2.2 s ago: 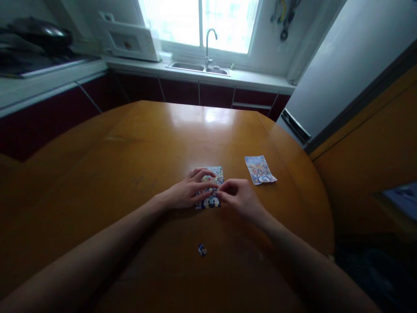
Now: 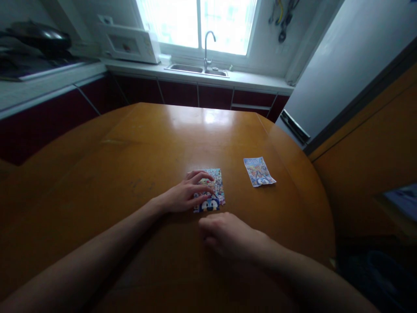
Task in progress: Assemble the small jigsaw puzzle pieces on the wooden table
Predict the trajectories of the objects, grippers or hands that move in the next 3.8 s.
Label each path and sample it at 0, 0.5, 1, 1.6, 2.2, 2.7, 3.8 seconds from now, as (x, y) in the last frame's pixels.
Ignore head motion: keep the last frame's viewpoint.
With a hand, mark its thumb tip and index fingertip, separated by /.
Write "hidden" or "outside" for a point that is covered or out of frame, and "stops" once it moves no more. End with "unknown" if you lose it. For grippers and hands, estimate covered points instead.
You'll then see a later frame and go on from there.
small cartoon jigsaw puzzle: (210, 190) (210, 190) (210, 190) (210, 190) (208, 191) (228, 185) (269, 176)
puzzle reference picture sheet: (259, 172) (259, 172) (259, 172) (259, 172) (259, 172) (274, 171) (303, 175)
dark blue jigsaw corner piece: (215, 216) (222, 201) (220, 205) (222, 206) hidden hidden hidden
left hand: (207, 198)/(214, 197) (204, 195)/(209, 199) (206, 197)/(209, 198) (207, 190)/(212, 188) (204, 191)/(204, 165) (225, 200)/(229, 179) (198, 183)/(194, 164)
right hand: (211, 240)/(207, 242) (223, 204)/(219, 201) (222, 205)/(217, 208) (225, 197)/(225, 195) (218, 187)/(214, 176) (256, 180)/(259, 169) (205, 184)/(207, 167)

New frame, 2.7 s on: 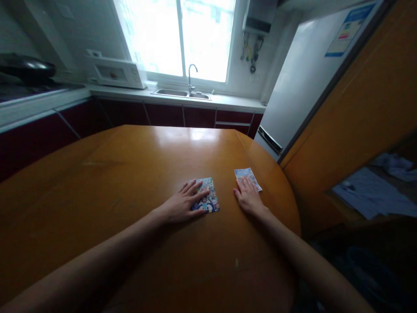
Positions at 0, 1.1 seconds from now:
small cartoon jigsaw puzzle: (205, 196) (243, 184)
puzzle reference picture sheet: (248, 180) (269, 181)
left hand: (205, 211)/(209, 191) (180, 197)/(176, 180)
right hand: (235, 189)/(238, 180) (187, 198)/(189, 182)

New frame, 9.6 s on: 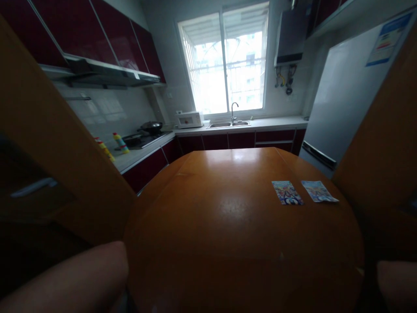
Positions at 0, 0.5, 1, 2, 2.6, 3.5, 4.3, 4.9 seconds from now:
small cartoon jigsaw puzzle: (287, 193) (287, 193) (287, 193) (249, 190) (241, 192) (229, 194) (227, 199) (227, 200)

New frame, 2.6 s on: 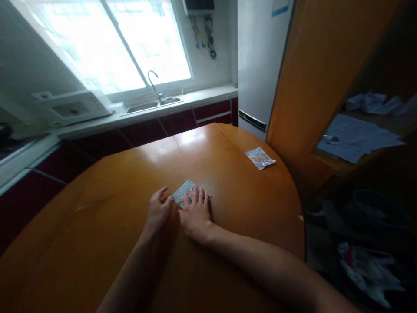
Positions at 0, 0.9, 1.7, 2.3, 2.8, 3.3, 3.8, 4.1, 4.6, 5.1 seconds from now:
small cartoon jigsaw puzzle: (188, 197) (175, 205) (171, 217) stops
left hand: (172, 195)/(168, 188) (166, 201)/(162, 196) (163, 196)/(168, 198) (151, 193)/(159, 190) (148, 195)/(155, 191) (147, 200)/(152, 195) (145, 202)/(150, 196) (144, 202)/(148, 196) (140, 203)/(147, 198) (153, 200)/(154, 197)
right hand: (181, 208)/(189, 191) (175, 194)/(177, 182) (170, 194)/(170, 198) (175, 190)/(169, 191) (177, 189)/(172, 191) (182, 190)/(177, 192) (187, 188)/(179, 187) (185, 189)/(178, 185) (185, 189)/(178, 185) (185, 189)/(178, 190)

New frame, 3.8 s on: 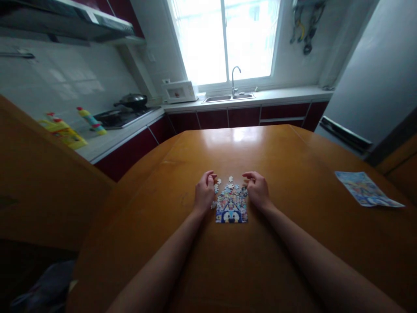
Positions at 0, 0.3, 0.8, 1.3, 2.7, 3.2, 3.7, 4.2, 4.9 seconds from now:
left hand: (211, 176)/(215, 173) (210, 175)/(213, 172) (208, 175)/(212, 173) (217, 177)/(217, 175) (219, 198)/(219, 194) (212, 185)/(210, 189) (213, 185)/(213, 183) (222, 194)/(223, 193) (219, 187)/(221, 187)
right hand: (249, 180)/(241, 176) (247, 180)/(240, 174) (247, 181)/(240, 174) (247, 181)/(240, 178) (245, 180)/(239, 180) (245, 181)/(239, 181) (231, 190)/(228, 186) (236, 182)/(233, 186) (231, 188)/(227, 187)

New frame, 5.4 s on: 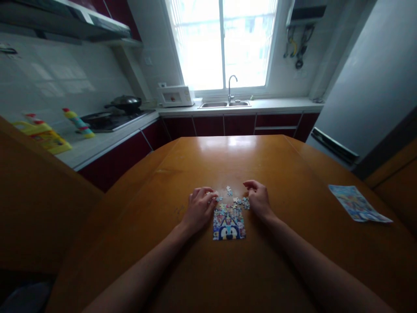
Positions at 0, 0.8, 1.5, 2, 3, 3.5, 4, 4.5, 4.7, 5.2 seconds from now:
left hand: (214, 198)/(218, 197) (211, 198)/(214, 198) (211, 198)/(215, 198) (212, 198)/(216, 198) (212, 196)/(214, 197) (212, 197)/(216, 194) (211, 196)/(215, 195) (220, 206)/(222, 205) (221, 210)/(224, 209) (220, 208)/(224, 205)
right hand: (248, 188)/(242, 184) (243, 188)/(241, 191) (244, 188)/(245, 191) (245, 186)/(243, 187) (240, 188)/(239, 192) (245, 188)/(240, 187) (253, 185)/(246, 182) (245, 199)/(246, 202) (236, 200)/(234, 202) (228, 208)/(226, 208)

